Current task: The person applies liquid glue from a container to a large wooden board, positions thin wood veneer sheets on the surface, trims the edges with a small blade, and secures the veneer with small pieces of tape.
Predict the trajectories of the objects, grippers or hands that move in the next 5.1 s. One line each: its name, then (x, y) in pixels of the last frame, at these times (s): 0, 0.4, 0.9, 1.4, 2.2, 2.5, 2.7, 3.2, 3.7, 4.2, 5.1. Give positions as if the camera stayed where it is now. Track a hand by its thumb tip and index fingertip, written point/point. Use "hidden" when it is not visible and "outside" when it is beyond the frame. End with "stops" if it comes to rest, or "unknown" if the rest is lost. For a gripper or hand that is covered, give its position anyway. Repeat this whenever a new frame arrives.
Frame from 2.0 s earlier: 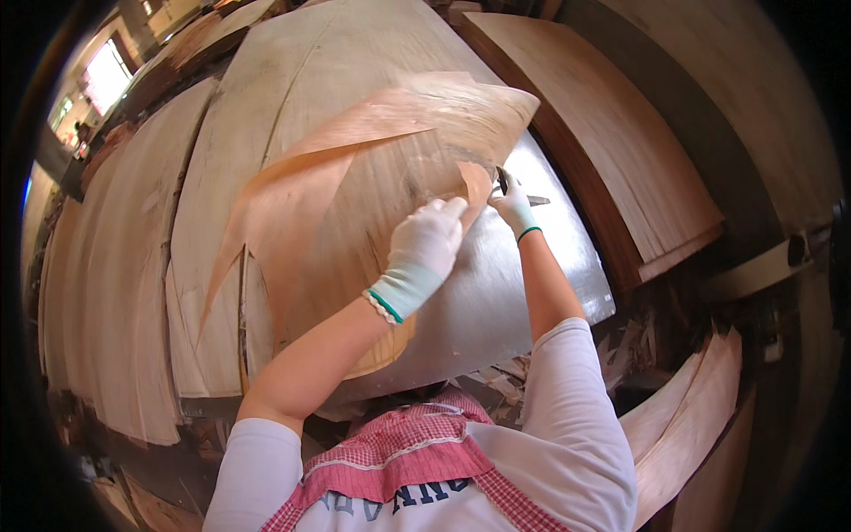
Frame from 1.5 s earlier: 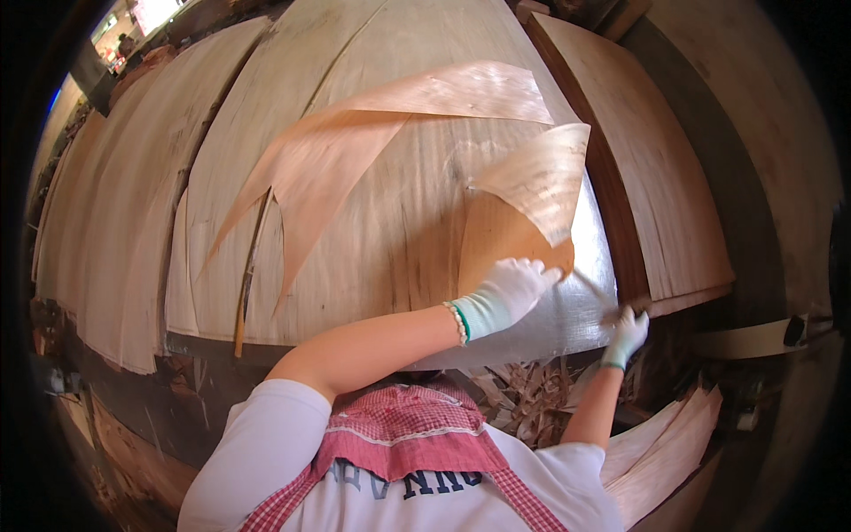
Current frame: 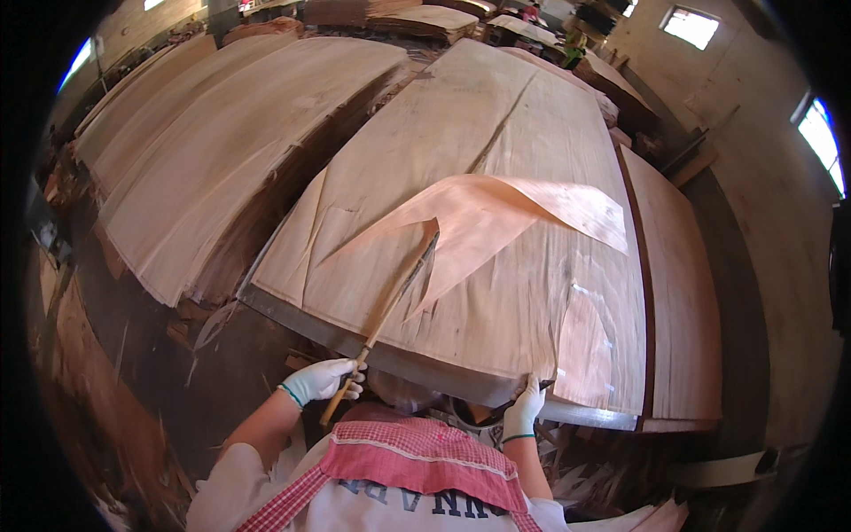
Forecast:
large pinkish veneer sheet: (479, 213) (479, 213) (485, 210) (501, 205) (515, 210) (505, 205) (518, 202) (529, 194) (528, 191) (567, 190) (480, 233)
small black knife: (539, 388) (523, 392) (510, 408) (465, 352) (498, 238) (491, 230) (515, 232) (527, 227) (532, 227) (497, 235) (414, 256)
long bamboo stick: (382, 323) (385, 312) (389, 315) (441, 325) (450, 321) (450, 317) (464, 311) (496, 315) (496, 320) (479, 304) hidden
left hand: (353, 362)/(363, 368) (366, 328)/(370, 334) (359, 342)/(361, 366) (432, 361)/(425, 366) (438, 386)/(430, 392) (439, 382)/(427, 383) (455, 371)/(442, 373) (490, 373)/(476, 371) (492, 377)/(479, 373) (471, 355)/(461, 348) (227, 388)/(227, 381)
right hand: (534, 373)/(532, 377) (517, 381)/(515, 385) (505, 397)/(500, 405) (455, 352)/(449, 356) (483, 223)/(488, 234) (481, 217)/(481, 229) (507, 219)/(503, 227) (515, 214)/(519, 224) (520, 213)/(522, 223) (576, 205)/(577, 204) (406, 261)/(416, 258)

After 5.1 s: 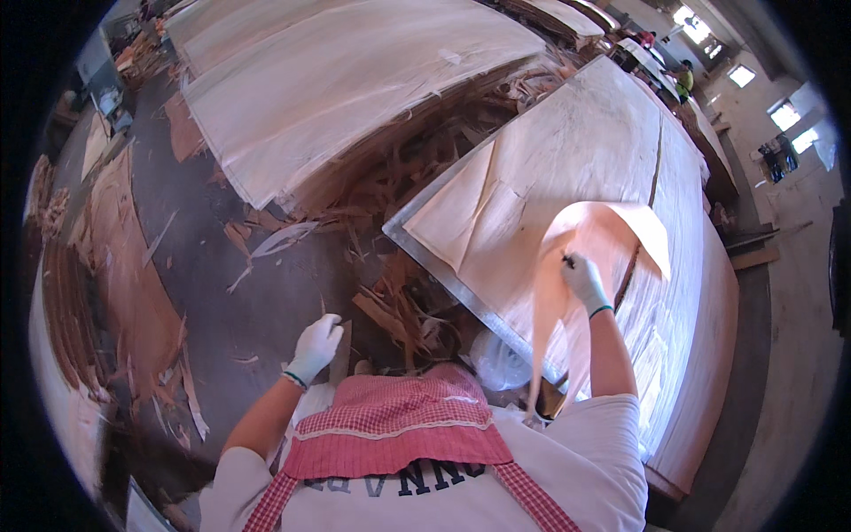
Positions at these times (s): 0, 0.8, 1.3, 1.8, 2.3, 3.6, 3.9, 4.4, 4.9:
large pinkish veneer sheet: (592, 253) (581, 265) (581, 265) (587, 246) (572, 246) (546, 188) (537, 180) (547, 170) (547, 170)
small black knife: (569, 262) (457, 229) (469, 234) (559, 203) (568, 209) (459, 217) (442, 220) (485, 220) (528, 173)
left hand: (339, 329)/(337, 319) (382, 207)/(383, 209) (387, 148)/(390, 153) (445, 100)/(449, 106) (541, 120)/(542, 130) (552, 128)/(551, 127) (541, 125)/(539, 125) (493, 193)/(517, 203) (532, 171)/(547, 173)
right hand: (563, 264)/(568, 263) (460, 244)/(468, 220) (465, 239)/(472, 229) (556, 204)/(564, 207) (566, 211)/(571, 212) (476, 225)/(471, 226) (451, 218)/(446, 216) (484, 213)/(476, 217) (524, 171)/(521, 179)

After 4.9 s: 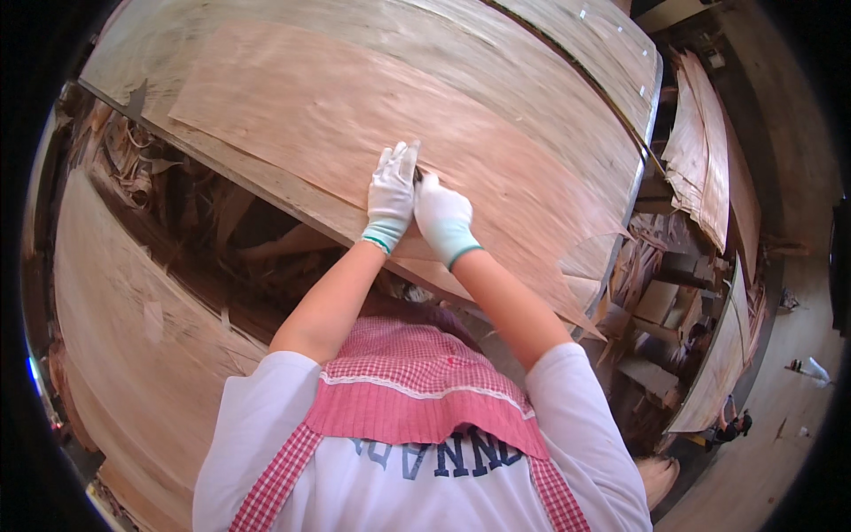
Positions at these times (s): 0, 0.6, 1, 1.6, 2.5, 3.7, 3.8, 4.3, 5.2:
large pinkish veneer sheet: (386, 133) (386, 133) (386, 133) (386, 133) (386, 133) (395, 148) (367, 140) (339, 96) (205, 3)
small black knife: (418, 177) (482, 251) (566, 242) (442, 170) (595, 180) (660, 196) (660, 181) (790, 130) outside
left hand: (414, 170)/(417, 144) (429, 182)/(429, 159) (433, 185)/(427, 155) (434, 186)/(434, 150) (434, 179)/(435, 163) (411, 194)/(418, 181) (413, 214)/(426, 198) (266, 153)/(281, 147) unknown
right hand: (420, 186)/(430, 189) (486, 261)/(497, 261) (567, 247)/(573, 243) (450, 175)/(457, 168) (584, 189)/(588, 181) (651, 192)/(657, 169) (663, 191)/(668, 166) (807, 167)/(806, 140) outside

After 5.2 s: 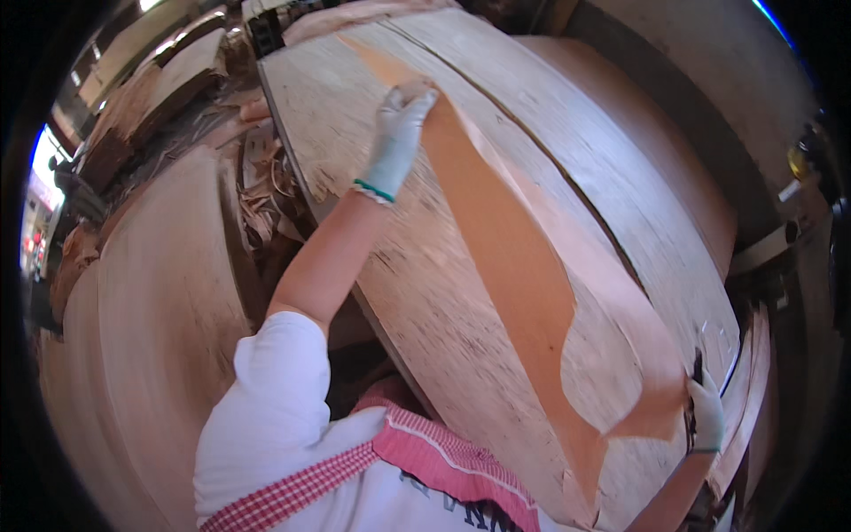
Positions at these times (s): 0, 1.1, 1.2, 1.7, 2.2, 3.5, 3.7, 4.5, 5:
large pinkish veneer sheet: (519, 253) (465, 154) (465, 154) (465, 154) (465, 154) (480, 161) (457, 177) (410, 204) (416, 235)
small black knife: (695, 386) (579, 219) (575, 223) (515, 179) (549, 186) (548, 236) (512, 287) (504, 386) (480, 407)
left hand: (436, 93)/(435, 90) (516, 180)/(522, 170) (515, 177)/(521, 167) (516, 169)/(517, 159) (521, 178)/(517, 156) (495, 207)/(509, 200) (434, 167)/(433, 161) (346, 154)/(347, 158) (343, 197)/(339, 201)
right hand: (691, 381)/(690, 385) (577, 222)/(577, 229) (574, 224)/(576, 231) (517, 187)/(522, 194) (552, 192)/(557, 194) (554, 247)/(559, 235) (524, 294)/(527, 280) (501, 392)/(508, 385) (475, 418)/(481, 415)

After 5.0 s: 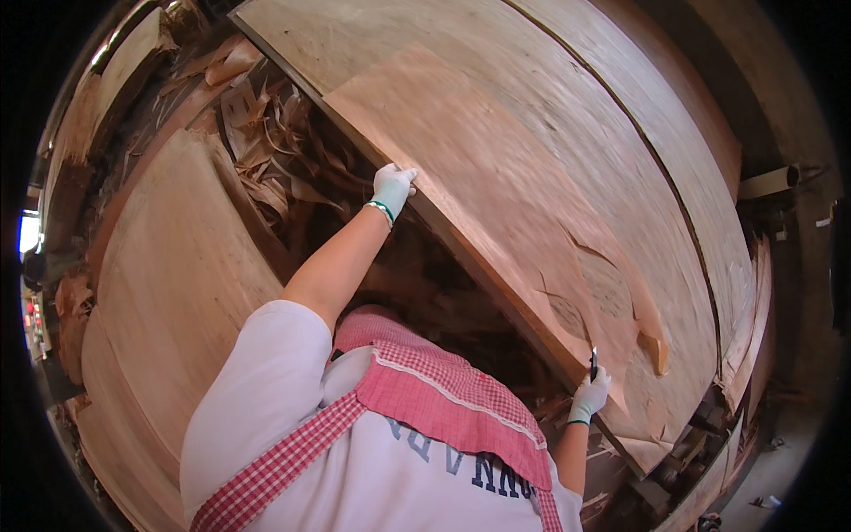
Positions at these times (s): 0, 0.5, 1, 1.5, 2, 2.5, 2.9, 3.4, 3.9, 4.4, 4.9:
large pinkish veneer sheet: (499, 199) (481, 189) (486, 179) (486, 179) (486, 179) (486, 179) (486, 179) (493, 189) (523, 136) (521, 131) (538, 205)
small black knife: (593, 364) (527, 256) (416, 151) (409, 189) (421, 133) (494, 202) (533, 318) (576, 188) (597, 125) (606, 142) (611, 235)
left hand: (415, 170)/(409, 175) (404, 170)/(396, 171) (378, 108)/(383, 94) (392, 114)/(385, 95) (390, 117)/(384, 91) (385, 119)/(382, 90) (379, 118)/(378, 90) (403, 140)/(390, 115) (403, 137)/(387, 116) (407, 136)/(389, 120) (385, 114)/(377, 110)
right hand: (591, 375)/(595, 371) (528, 271)/(533, 264) (419, 165)/(427, 161) (404, 198)/(416, 201) (417, 140)/(426, 143) (491, 212)/(497, 211) (528, 313)/(538, 312) (569, 198)/(577, 195) (592, 128)/(598, 129) (601, 145)/(606, 140) (624, 214)/(609, 218)

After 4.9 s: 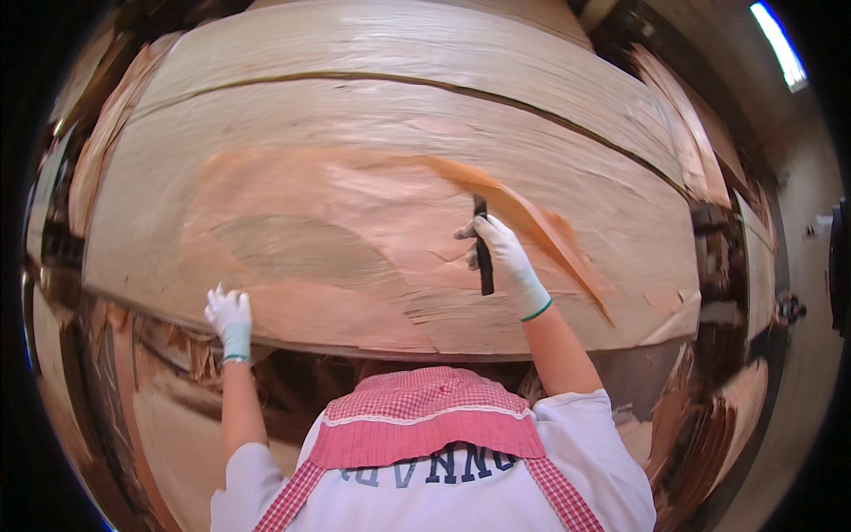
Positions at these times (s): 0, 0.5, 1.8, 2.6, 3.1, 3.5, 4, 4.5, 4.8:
small black knife: (483, 247) (618, 261) hidden (668, 140) (634, 26) (591, 163) (612, 300) (621, 352) (569, 354)
white tape strip: hidden hidden hidden outside outside (622, 49) (660, 123) (589, 355) (550, 392)
left hand: (239, 298)/(231, 297) (274, 266)/(257, 257) (362, 249)/(347, 239) (362, 239)/(355, 232) (423, 167)/(416, 158) (631, 44)/(621, 25) (694, 29)/(693, 40) (663, 313)/(660, 310) (583, 346)/(582, 318)
right hand: (479, 216)/(469, 231) (617, 255)/(616, 259) (611, 264)/(612, 271) (657, 112)/(654, 123) outside (583, 127)/(577, 132) (603, 301)/(601, 303) (610, 346)/(606, 351) (553, 355)/(547, 360)

